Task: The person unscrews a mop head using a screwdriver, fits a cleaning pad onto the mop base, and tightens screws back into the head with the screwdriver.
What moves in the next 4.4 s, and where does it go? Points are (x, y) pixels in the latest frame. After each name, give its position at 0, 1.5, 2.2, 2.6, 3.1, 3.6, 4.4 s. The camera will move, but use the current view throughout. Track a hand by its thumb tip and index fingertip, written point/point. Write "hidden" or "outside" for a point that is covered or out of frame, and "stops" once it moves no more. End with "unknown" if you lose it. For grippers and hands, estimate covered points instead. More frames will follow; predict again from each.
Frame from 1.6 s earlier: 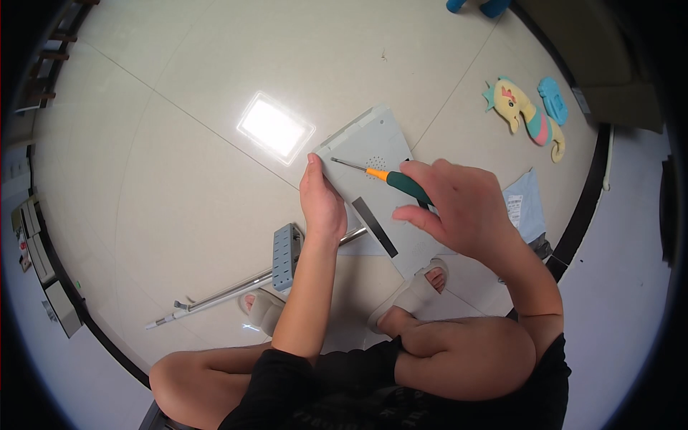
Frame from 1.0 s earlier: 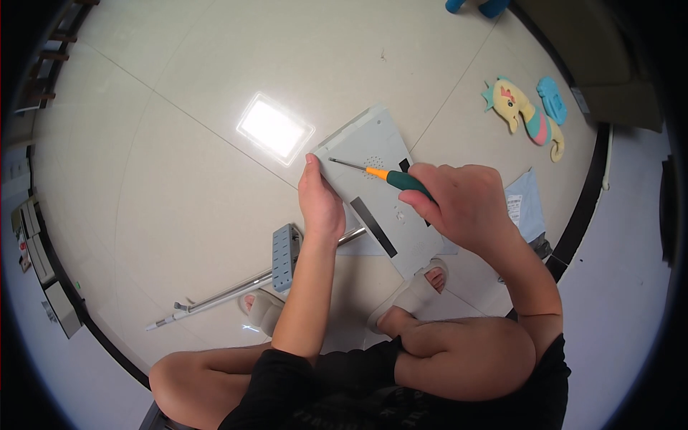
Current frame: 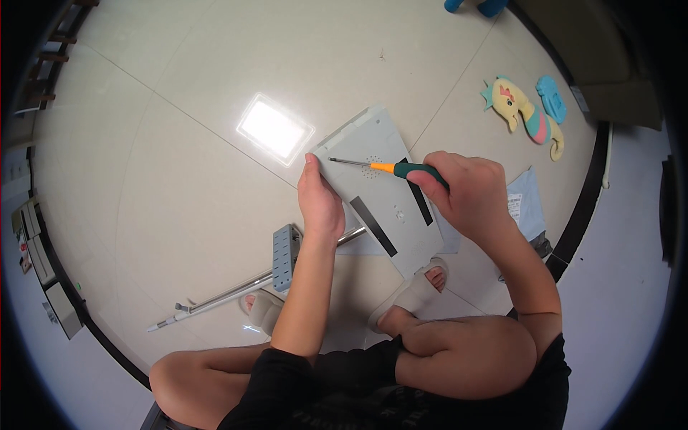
gray flat mop with metal handle: (376, 193) (379, 192) (378, 216) (380, 190) stops
green and orange screwdriver: (388, 168) (452, 148) (463, 139) (463, 139) (469, 148) (491, 111) (531, 152)
left hand: (307, 155)/(332, 146) (312, 155)/(328, 147) (307, 160)/(327, 149) (313, 153)/(327, 145) (317, 152)/(326, 147) (338, 152)/(334, 145) (339, 154)/(336, 146)
right hand: (426, 185)/(430, 170) (449, 162)/(460, 158) (337, 163)/(343, 158) (437, 146)/(440, 144) (443, 168)/(449, 162) (468, 129)/(473, 123) (451, 140)/(461, 143)

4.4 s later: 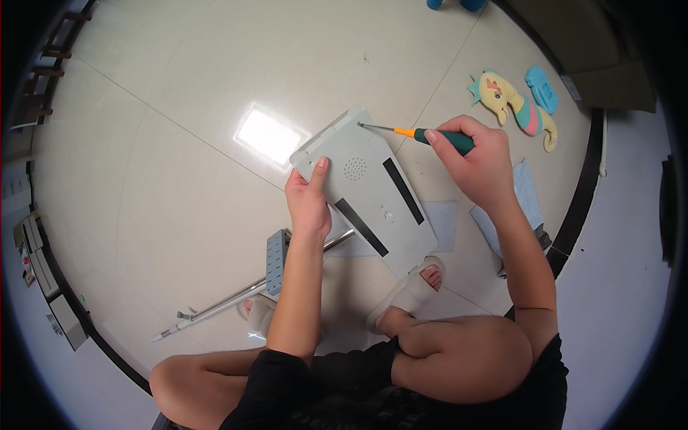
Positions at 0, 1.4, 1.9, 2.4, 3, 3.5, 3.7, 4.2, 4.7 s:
green and orange screwdriver: (410, 132) (403, 129) (402, 129) (395, 135) (390, 136) (391, 134) (395, 138) (398, 136) (398, 133)
right hand: (432, 137)/(443, 140) (454, 114)/(456, 128) (457, 121)/(454, 137) (446, 148)/(456, 159) (445, 150)/(457, 159) (438, 160)/(452, 162) (431, 171)/(447, 167) (425, 181)/(447, 176) (426, 183)/(445, 176)

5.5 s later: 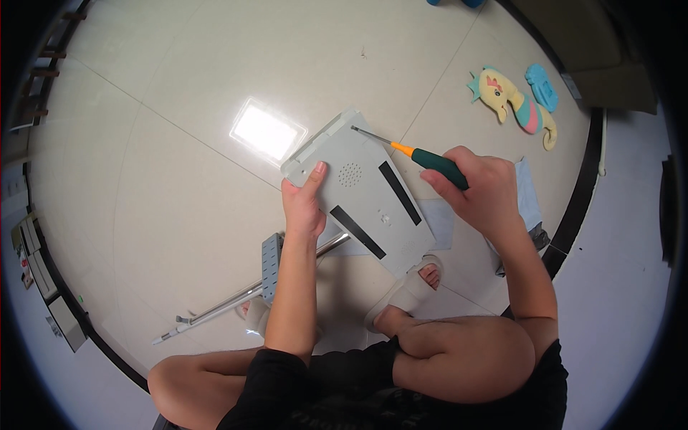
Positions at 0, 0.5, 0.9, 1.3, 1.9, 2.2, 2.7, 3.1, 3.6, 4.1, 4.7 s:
green and orange screwdriver: (407, 150) (405, 142) (404, 139) (407, 141) (403, 142) (404, 140) (416, 144) (432, 137) (425, 156) stops
right hand: (429, 174)/(449, 170) (425, 168)/(435, 146) (432, 165)/(443, 145) (440, 167)/(453, 150) (430, 167)/(437, 148) (440, 160)/(447, 148) (427, 160)/(434, 147) (434, 149)/(439, 140) (425, 162)/(432, 150) (357, 138)/(353, 129) (366, 130)/(363, 127)

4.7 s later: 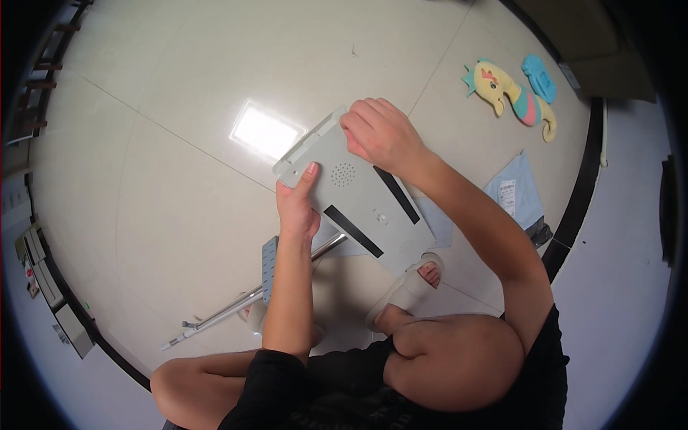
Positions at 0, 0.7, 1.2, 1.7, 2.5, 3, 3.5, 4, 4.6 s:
gray flat mop with metal handle: (358, 196) (352, 195) (351, 192) (307, 186) (277, 195) (289, 203) (283, 237) stops
light blue cleaning pad: (351, 246) (351, 246) (351, 246) (422, 235) (435, 198) (331, 161) (295, 195) stops
left hand: (315, 164)/(310, 149) (305, 162)/(302, 149) (305, 175)/(310, 161) (249, 162)/(268, 150) (207, 172)/(226, 160) (249, 171)/(265, 163) (230, 179)/(247, 163) (239, 172)/(245, 160) (242, 171)/(249, 160)
right hand: (357, 130)/(353, 127) (413, 144)/(412, 141) (404, 189)/(403, 185) (404, 210)/(394, 200) (463, 192)/(446, 164) (419, 190)/(397, 160) (364, 210)/(342, 192) (362, 210)/(343, 190) (358, 212)/(342, 192)

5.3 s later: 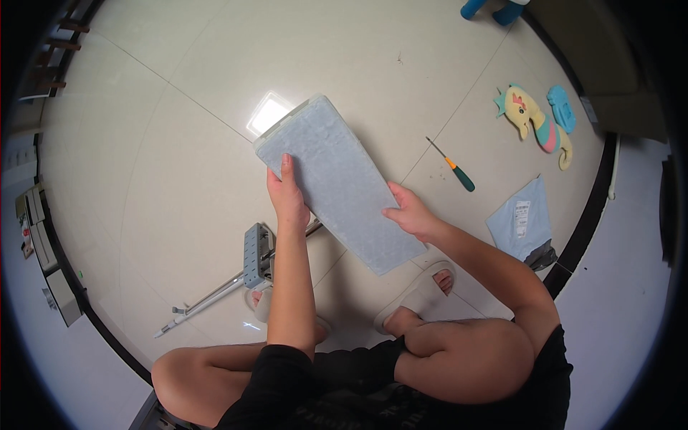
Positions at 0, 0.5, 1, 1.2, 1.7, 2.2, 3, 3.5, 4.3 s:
gray flat mop with metal handle: (313, 227) (312, 228) (313, 227) (313, 227) (317, 228) (356, 174) (319, 235) stops
light blue cleaning pad: (340, 185) (339, 185) (336, 185) (338, 187) (344, 208) (345, 216) (346, 195) stops
left hand: (284, 154)/(285, 146) (285, 155)/(285, 146) (284, 153)/(287, 144) (263, 159)/(283, 146) (261, 163)/(289, 142) (272, 160)/(299, 144) (290, 161)/(301, 151) (261, 168)/(299, 144) (263, 166)/(298, 146)
right hand: (384, 211)/(375, 187) (385, 214)/(373, 189) (380, 213)/(371, 194) (372, 208)/(366, 192) (370, 229)/(357, 212) (379, 251)/(348, 235) (382, 213)/(364, 187) (383, 209)/(366, 185) (382, 206)/(364, 181)

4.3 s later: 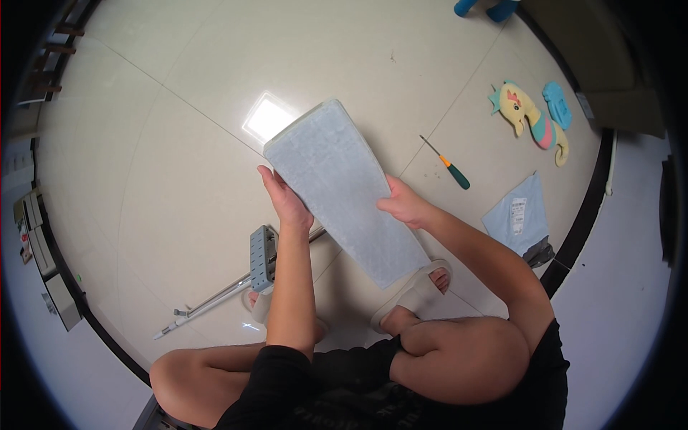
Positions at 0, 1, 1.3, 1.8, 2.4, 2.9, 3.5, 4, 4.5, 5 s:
gray flat mop with metal handle: (317, 233) (319, 232) (319, 232) (322, 229) (296, 249) (300, 251) (331, 240) (313, 233) (284, 219) (280, 211)
light blue cleaning pad: (344, 193) (343, 187) (343, 187) (343, 186) (347, 187) (356, 191) (366, 193) (357, 188) (326, 177) (326, 171)
right hand: (377, 205)/(358, 181) (375, 199)/(375, 195) (375, 202)/(390, 200) (376, 196)/(377, 182) (378, 196)/(374, 184) (362, 164)/(368, 157) (354, 138)/(363, 141) (353, 158)/(356, 156) (367, 211)/(372, 205) (373, 197)/(367, 193)

